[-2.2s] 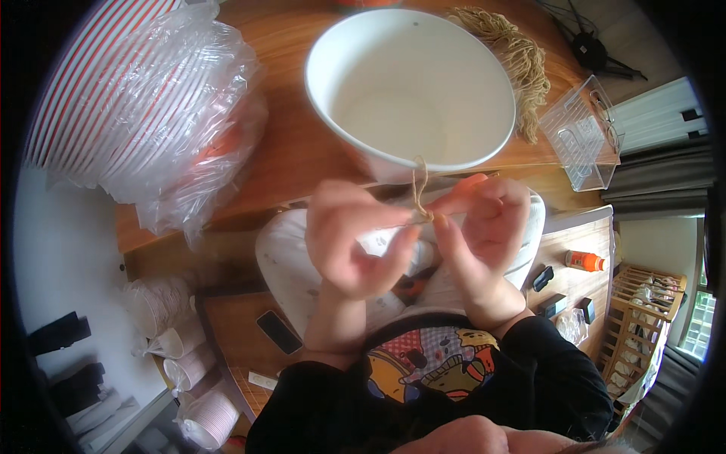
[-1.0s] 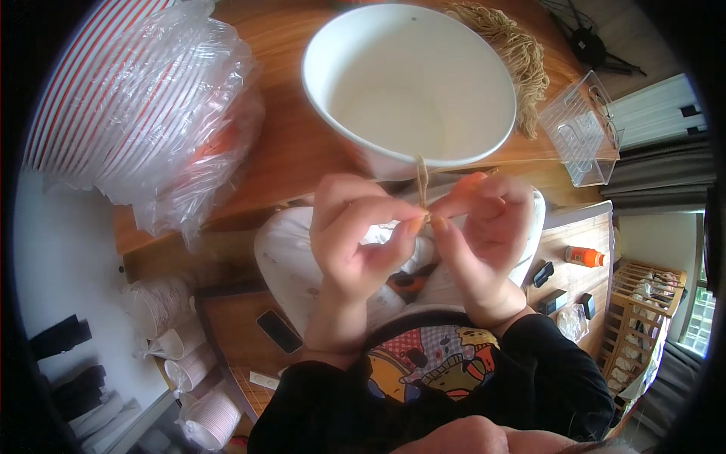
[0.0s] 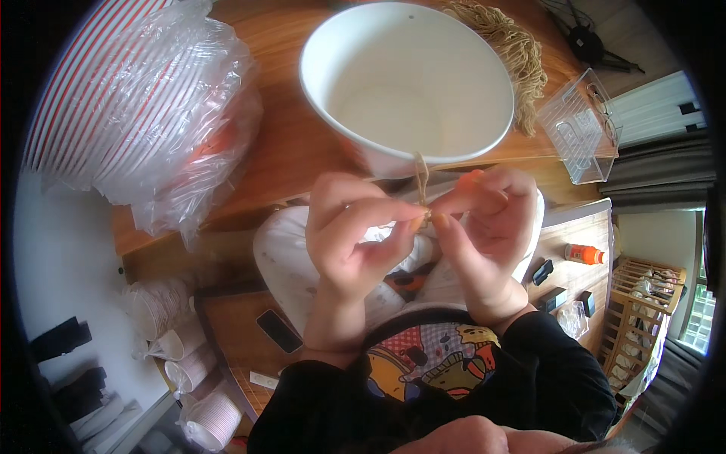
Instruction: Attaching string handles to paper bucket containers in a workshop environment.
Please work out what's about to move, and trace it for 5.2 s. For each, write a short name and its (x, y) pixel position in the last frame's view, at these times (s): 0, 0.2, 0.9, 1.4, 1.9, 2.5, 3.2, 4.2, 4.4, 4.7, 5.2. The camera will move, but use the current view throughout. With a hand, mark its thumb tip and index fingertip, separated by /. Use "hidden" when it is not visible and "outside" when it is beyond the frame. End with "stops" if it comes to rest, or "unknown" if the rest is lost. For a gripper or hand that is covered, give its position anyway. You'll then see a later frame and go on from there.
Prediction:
right hand: (432, 224)/(480, 180) (433, 226)/(479, 178) (434, 221)/(465, 175) (432, 217)/(467, 172) (433, 224)/(466, 176) (436, 223)/(468, 173) (442, 220)/(466, 175) (441, 236)/(445, 215) (434, 230)/(442, 207) (445, 238)/(453, 219) (435, 230)/(448, 210)

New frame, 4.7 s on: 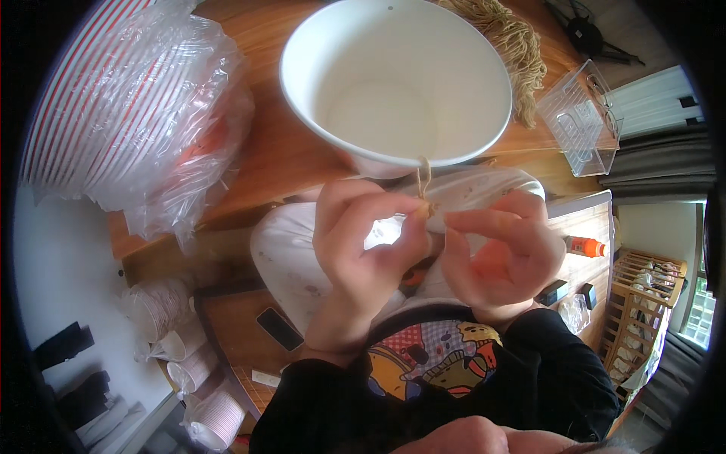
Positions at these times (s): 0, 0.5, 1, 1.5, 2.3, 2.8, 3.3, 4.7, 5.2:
left hand: (417, 211)/(406, 207) (418, 215)/(409, 209) (414, 214)/(410, 203) (421, 221)/(419, 207) (417, 219)/(413, 206) (419, 221)/(414, 210) (424, 217)/(414, 211) (424, 224)/(419, 216) (424, 227)/(418, 215)
right hand: (446, 234)/(455, 215) (437, 226)/(450, 206) (438, 218)/(474, 191) (445, 216)/(481, 190) (441, 219)/(480, 182) (445, 218)/(474, 188) (441, 226)/(485, 185) (446, 231)/(486, 201) (440, 231)/(479, 197)

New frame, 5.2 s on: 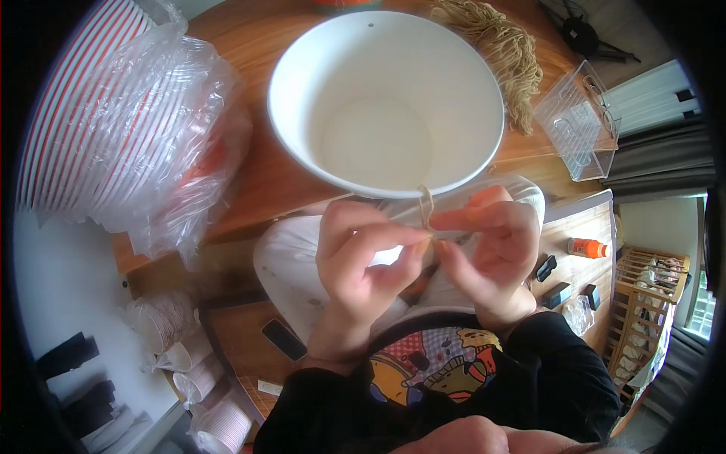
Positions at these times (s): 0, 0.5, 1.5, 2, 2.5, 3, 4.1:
left hand: (422, 242)/(415, 231) (422, 237)/(413, 228) (418, 235)/(401, 231) (416, 232)/(400, 227) (417, 225)/(403, 220) (419, 235)/(413, 219) (416, 231)/(414, 218)
right hand: (437, 246)/(474, 212) (437, 250)/(476, 211) (426, 241)/(458, 217) (429, 229)/(456, 214) (433, 231)/(459, 213) (436, 236)/(477, 215) (438, 243)/(471, 232)

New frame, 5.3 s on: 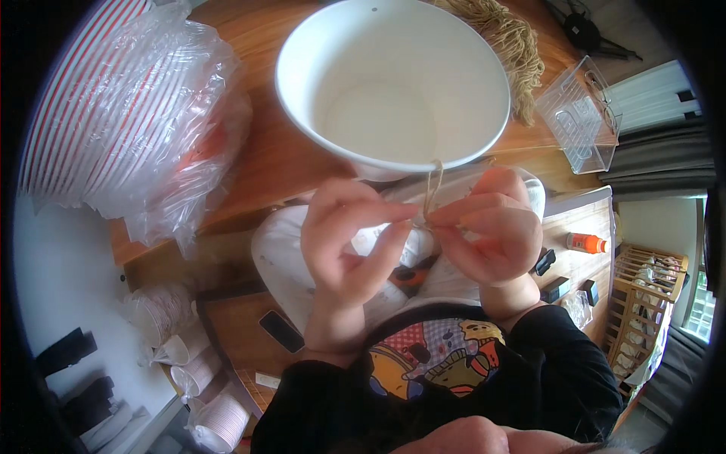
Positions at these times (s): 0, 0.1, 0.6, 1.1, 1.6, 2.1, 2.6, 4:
tan twine string handle: (430, 204) (434, 202) (434, 204) (435, 202) (431, 203) (433, 202) (437, 200) (417, 173)
left hand: (405, 224)/(405, 206) (413, 229)/(415, 212) (412, 224)/(418, 216) (415, 223)/(422, 208) (407, 217)/(411, 216) (414, 216)/(420, 211) (424, 214)/(417, 210) (421, 195)/(409, 191)
right hand: (431, 222)/(456, 213) (432, 223)/(461, 215) (435, 228)/(481, 212) (435, 227)/(492, 207) (438, 224)/(493, 201) (442, 224)/(488, 204) (445, 220)/(470, 187) (418, 225)/(421, 182)

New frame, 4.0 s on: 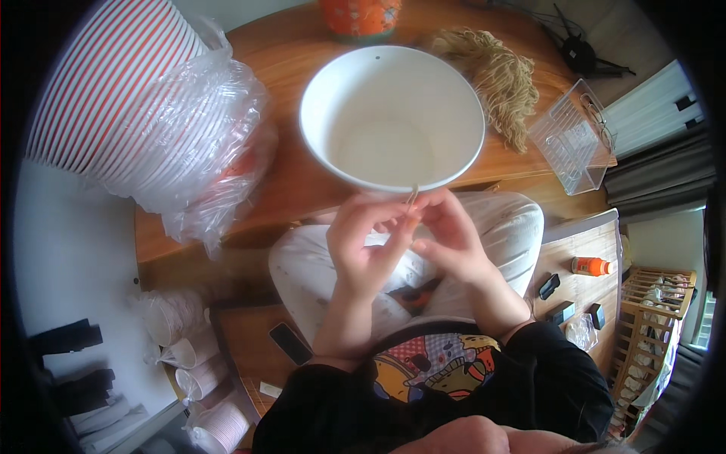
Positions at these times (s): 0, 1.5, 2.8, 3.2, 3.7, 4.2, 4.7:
tan twine string handle: (412, 196) (409, 217) stops
left hand: (415, 215)/(404, 211) (421, 236)/(407, 232) (430, 245)/(418, 236) (426, 250)/(419, 241) (429, 249)/(423, 242) (427, 246)/(424, 232) (424, 243)/(421, 229)
right hand: (413, 241)/(416, 204) (438, 238)/(448, 239) (447, 235)/(478, 227) (423, 243)/(460, 254) (426, 254)/(447, 245) (435, 243)/(456, 232) (435, 239)/(465, 219)

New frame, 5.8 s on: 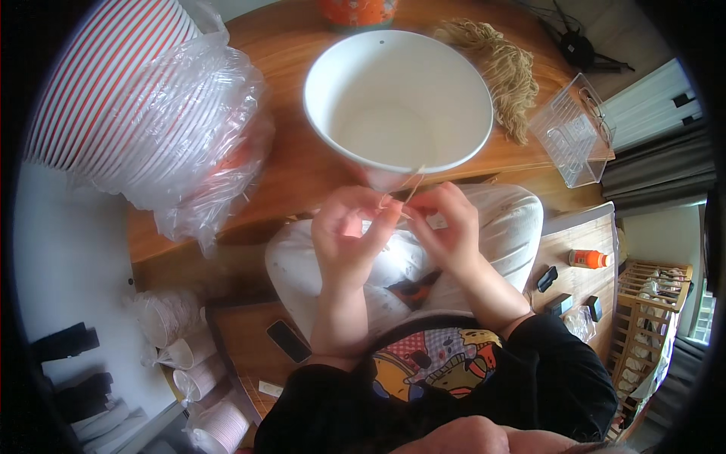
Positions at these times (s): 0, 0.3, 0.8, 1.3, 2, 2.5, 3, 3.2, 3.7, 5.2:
orange paper bucket with white interior: (398, 108) (399, 107) (401, 109) (405, 108) (407, 105) (408, 103) (405, 98) (392, 92) (391, 96) (372, 113)
tan twine string handle: (407, 197) (418, 204) (426, 219) (436, 190) (437, 185) (436, 184) (400, 194) (370, 205) (385, 186) (396, 174)
left hand: (396, 209)/(378, 199) (402, 201)/(370, 193) (420, 198)/(394, 183) (429, 196)/(407, 186) (431, 205)/(412, 190) (428, 201)/(411, 187) (388, 182)/(378, 164) (364, 171)/(354, 151) (386, 190)/(382, 168) (380, 199)/(374, 190)
right hand: (405, 212)/(418, 207) (418, 233)/(426, 229) (434, 293)/(439, 287) (435, 219)/(455, 197) (450, 212)/(466, 200) (441, 204)/(457, 188) (412, 190)/(426, 172) (388, 184)/(400, 165) (402, 197)/(416, 177) (400, 199)/(400, 185)

